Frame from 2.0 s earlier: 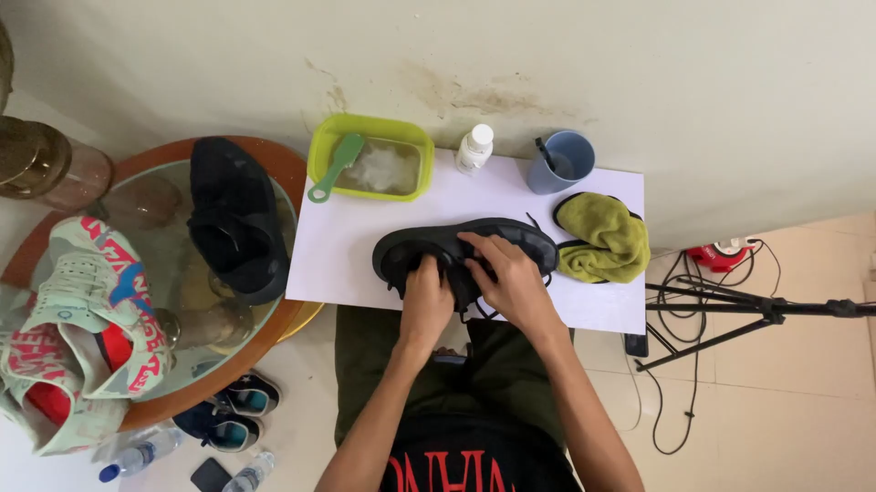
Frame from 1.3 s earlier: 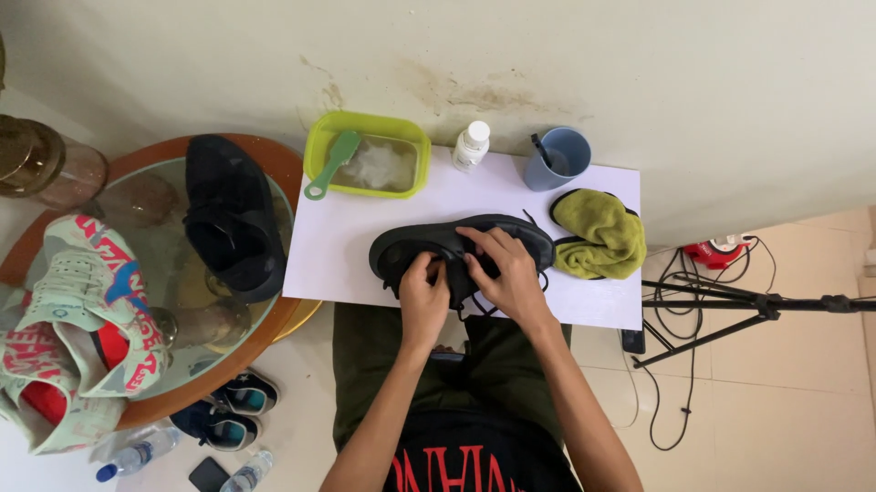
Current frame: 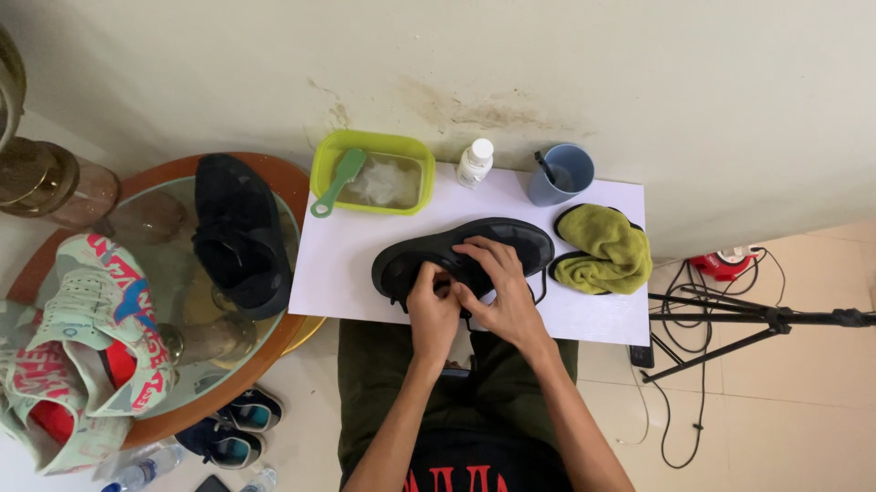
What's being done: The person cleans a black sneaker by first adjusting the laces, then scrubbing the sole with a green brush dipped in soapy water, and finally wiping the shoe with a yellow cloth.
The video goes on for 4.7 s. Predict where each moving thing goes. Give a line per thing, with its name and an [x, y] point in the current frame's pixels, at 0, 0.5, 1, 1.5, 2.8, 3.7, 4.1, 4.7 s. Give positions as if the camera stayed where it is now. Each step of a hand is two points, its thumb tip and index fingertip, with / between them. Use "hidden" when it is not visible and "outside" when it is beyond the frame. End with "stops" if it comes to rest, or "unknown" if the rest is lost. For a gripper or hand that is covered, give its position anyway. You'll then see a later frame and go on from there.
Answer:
left hand: [453, 281]/[453, 275] [444, 278]/[451, 264] [446, 276]/[454, 260] [448, 276]/[455, 261] [461, 268]/[448, 264] [462, 267]/[446, 254] [464, 263]/[446, 250] [462, 259]/[442, 250]
right hand: [452, 284]/[453, 247] [454, 284]/[455, 246] [451, 284]/[454, 246] [452, 284]/[456, 247] [452, 283]/[459, 248] [457, 265]/[459, 259] [464, 248]/[463, 251] [501, 240]/[492, 249]

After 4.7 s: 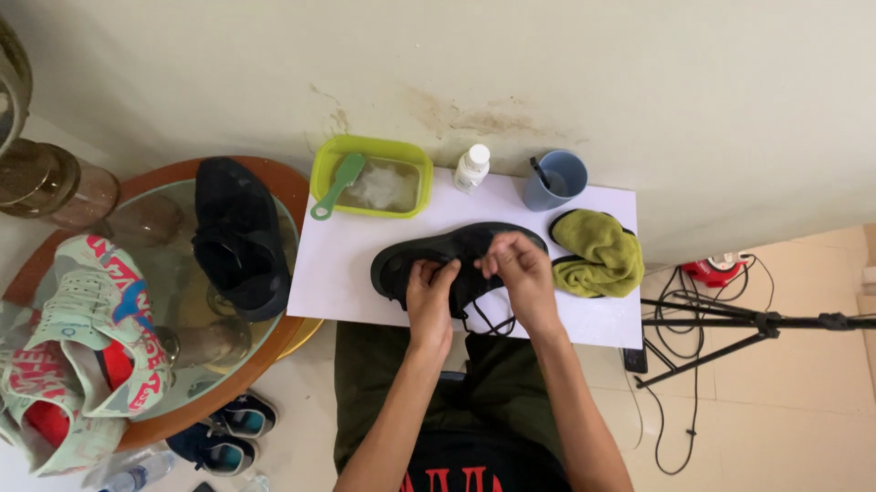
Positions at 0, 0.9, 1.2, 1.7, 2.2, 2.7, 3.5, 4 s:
left hand: [460, 260]/[441, 251] [462, 259]/[437, 244] [463, 258]/[441, 246] [462, 257]/[438, 246] [464, 263]/[432, 237] [456, 260]/[442, 236] [426, 259]/[431, 230] [430, 274]/[436, 268]
right hand: [499, 241]/[490, 249] [494, 296]/[492, 305] [544, 239]/[532, 245] [487, 259]/[481, 264] [487, 262]/[493, 219] [492, 253]/[494, 224] [456, 288]/[516, 216] [495, 278]/[522, 227]

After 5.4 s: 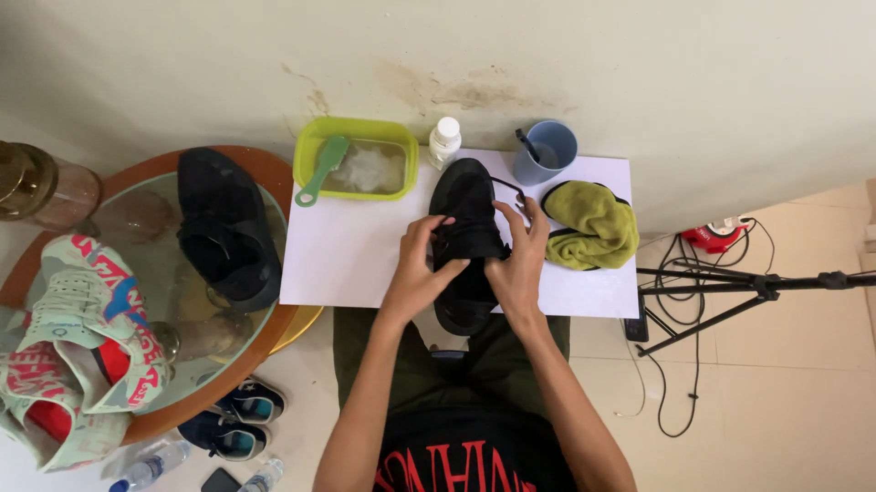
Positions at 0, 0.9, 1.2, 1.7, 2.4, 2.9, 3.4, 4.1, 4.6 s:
left hand: [465, 264]/[450, 219] [479, 228]/[485, 199] [490, 237]/[483, 184] [480, 213]/[479, 172] [451, 196]/[470, 176] [452, 205]/[450, 204] [459, 226]/[472, 187] [474, 191]/[488, 190] [479, 193]/[489, 187]
right hand: [496, 245]/[495, 203] [517, 244]/[505, 205] [484, 211]/[475, 175] [471, 220]/[461, 220] [482, 221]/[466, 215] [489, 214]/[472, 211] [491, 214]/[476, 203] [484, 225]/[465, 221] [487, 219]/[470, 212]

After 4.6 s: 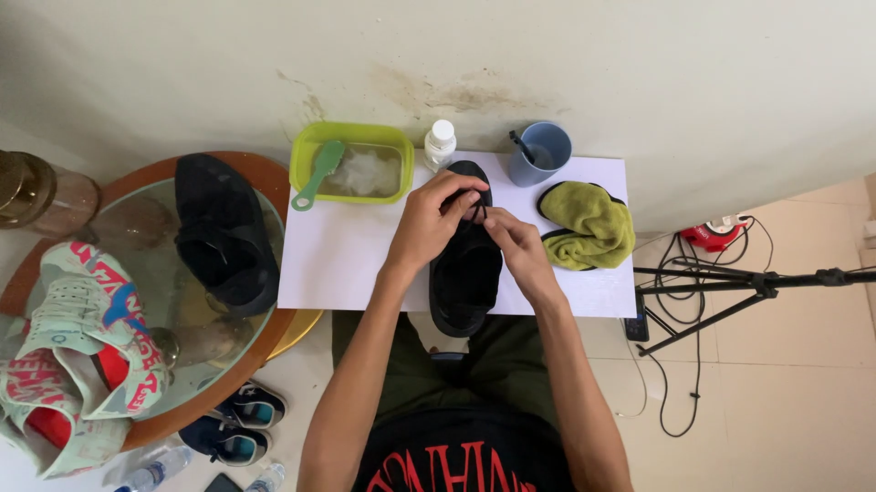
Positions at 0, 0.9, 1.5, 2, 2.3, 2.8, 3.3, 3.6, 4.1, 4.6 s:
left hand: [478, 194]/[488, 187] [484, 216]/[487, 214] [473, 221]/[473, 212] [477, 231]/[464, 229] [473, 227]/[465, 224] [475, 218]/[477, 214] [472, 219]/[476, 204] [470, 221]/[472, 213] [473, 223]/[476, 213] [470, 220]/[468, 209]
right hand: [485, 219]/[469, 213] [469, 241]/[463, 237] [482, 222]/[463, 229] [482, 226]/[470, 240] [481, 223]/[477, 219] [481, 217]/[480, 209] [476, 224]/[476, 212] [478, 226]/[479, 208] [482, 229]/[478, 204] [479, 230]/[484, 197]

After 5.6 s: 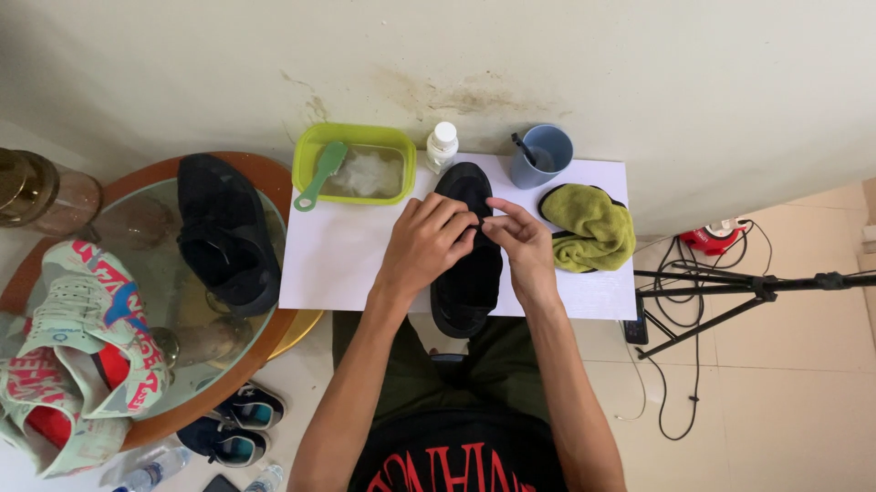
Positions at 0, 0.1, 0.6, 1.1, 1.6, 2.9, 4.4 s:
left hand: [477, 224]/[474, 220] [474, 226]/[475, 225] [477, 222]/[476, 218] [481, 208]/[475, 208] [477, 199]/[474, 192] [465, 214]/[461, 178] [452, 258]/[443, 221]
right hand: [483, 231]/[489, 200] [483, 230]/[483, 201] [481, 232]/[480, 220] [480, 225]/[469, 225] [480, 225]/[467, 235] [481, 217]/[479, 201] [496, 251]/[492, 219]

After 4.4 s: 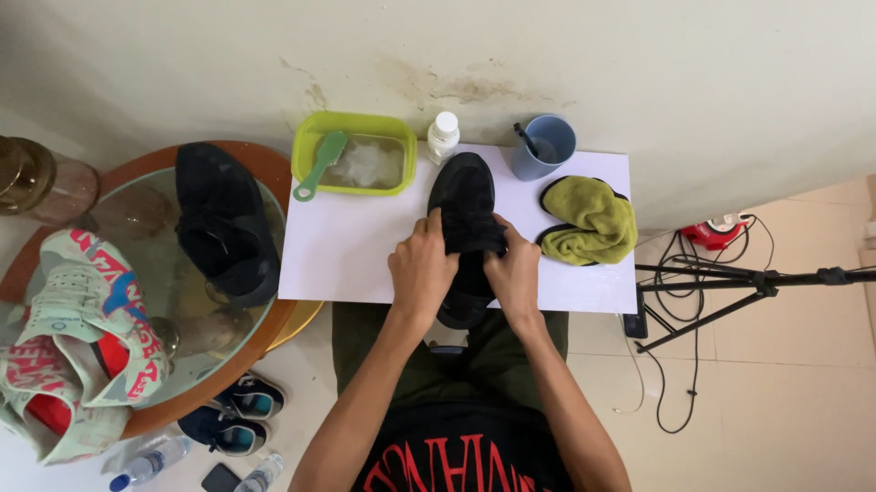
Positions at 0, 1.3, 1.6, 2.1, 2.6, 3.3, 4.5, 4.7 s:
black lace-up sneaker: [465, 239] [450, 248] [451, 241] [445, 239] [448, 231] [461, 244] [437, 187] [438, 185]
left hand: [448, 252]/[440, 215] [422, 237]/[444, 208] [414, 226]/[426, 196] [419, 234]/[402, 249] [434, 199]/[404, 230] [420, 235]/[386, 189] [430, 121]/[404, 89] [427, 115]/[403, 89]
right hand: [493, 245]/[489, 213] [507, 232]/[500, 189] [516, 219]/[506, 201] [538, 213]/[516, 214] [528, 216]/[536, 196] [550, 215]/[532, 241] [471, 223]/[462, 236] [480, 186]/[476, 168]

